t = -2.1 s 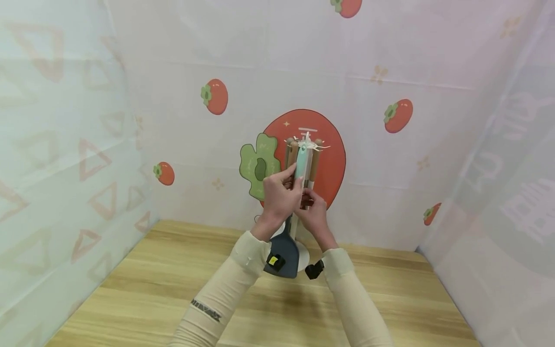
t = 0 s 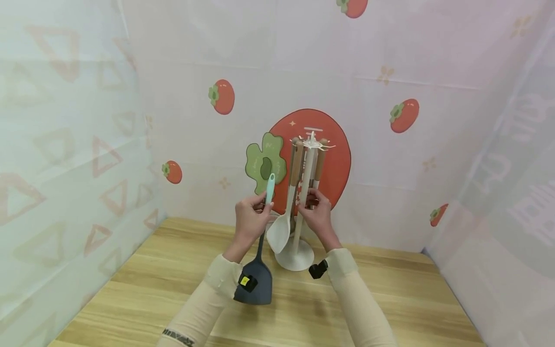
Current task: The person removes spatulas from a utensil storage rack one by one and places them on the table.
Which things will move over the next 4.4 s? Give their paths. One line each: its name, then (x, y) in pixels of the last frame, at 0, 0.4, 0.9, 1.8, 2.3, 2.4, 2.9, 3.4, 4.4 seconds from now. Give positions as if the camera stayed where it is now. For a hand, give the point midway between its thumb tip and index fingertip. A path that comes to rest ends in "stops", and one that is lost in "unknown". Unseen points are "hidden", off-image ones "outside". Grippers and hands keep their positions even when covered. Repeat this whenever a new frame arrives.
dark spatula with mint handle: (261, 243) (255, 248) (250, 255) (247, 260) (243, 264) (243, 264) (243, 267) (243, 269) (241, 274)
left hand: (266, 197) (261, 202) (257, 209) (253, 216) (250, 221) (250, 221) (249, 224) (249, 226) (247, 232)

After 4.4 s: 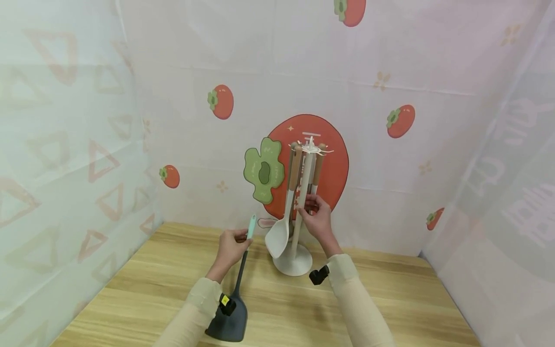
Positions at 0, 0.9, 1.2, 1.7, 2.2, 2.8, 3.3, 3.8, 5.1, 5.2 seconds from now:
left hand: (246, 236) (248, 240) (247, 241) (249, 242) (247, 243) (248, 248) stops

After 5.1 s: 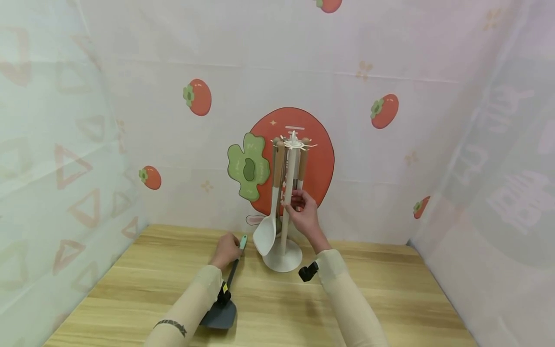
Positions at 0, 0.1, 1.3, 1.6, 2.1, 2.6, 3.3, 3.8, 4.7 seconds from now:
dark spatula with mint handle: (230, 280) (229, 280) (216, 315) stops
white spatula with wooden handle: (274, 198) (274, 198) (275, 198) (276, 198) (275, 201) (274, 206) (271, 209) stops
left hand: (235, 252) (234, 250) (271, 182) (274, 177) (276, 179) (275, 181) (273, 183) (272, 184) (269, 182)

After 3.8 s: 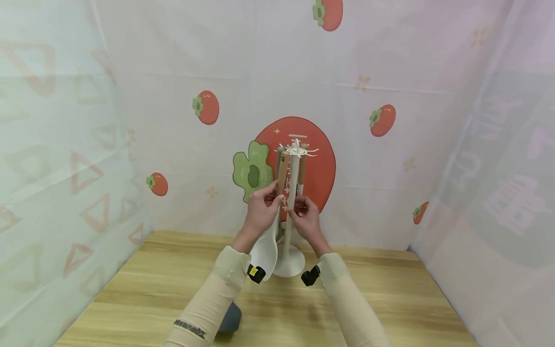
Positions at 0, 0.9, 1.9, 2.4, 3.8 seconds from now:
white spatula with wooden handle: (276, 214) (274, 214) (268, 211) (260, 211) (234, 221)
left hand: (277, 188) (274, 186) (269, 181) (259, 181) (232, 190)

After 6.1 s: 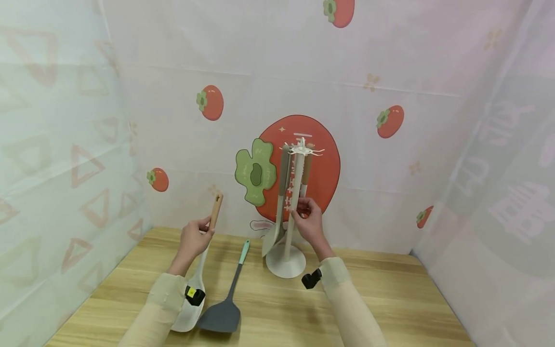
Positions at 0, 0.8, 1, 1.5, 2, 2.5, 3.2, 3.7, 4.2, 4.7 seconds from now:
white spatula with wooden handle: (203, 259) (202, 265) (203, 266) (205, 268) (205, 268) (205, 271) (203, 275) stops
left hand: (206, 223) (207, 227) (209, 229) (214, 233) (212, 235) (214, 240) (212, 247) (213, 249) (215, 252) (216, 254)

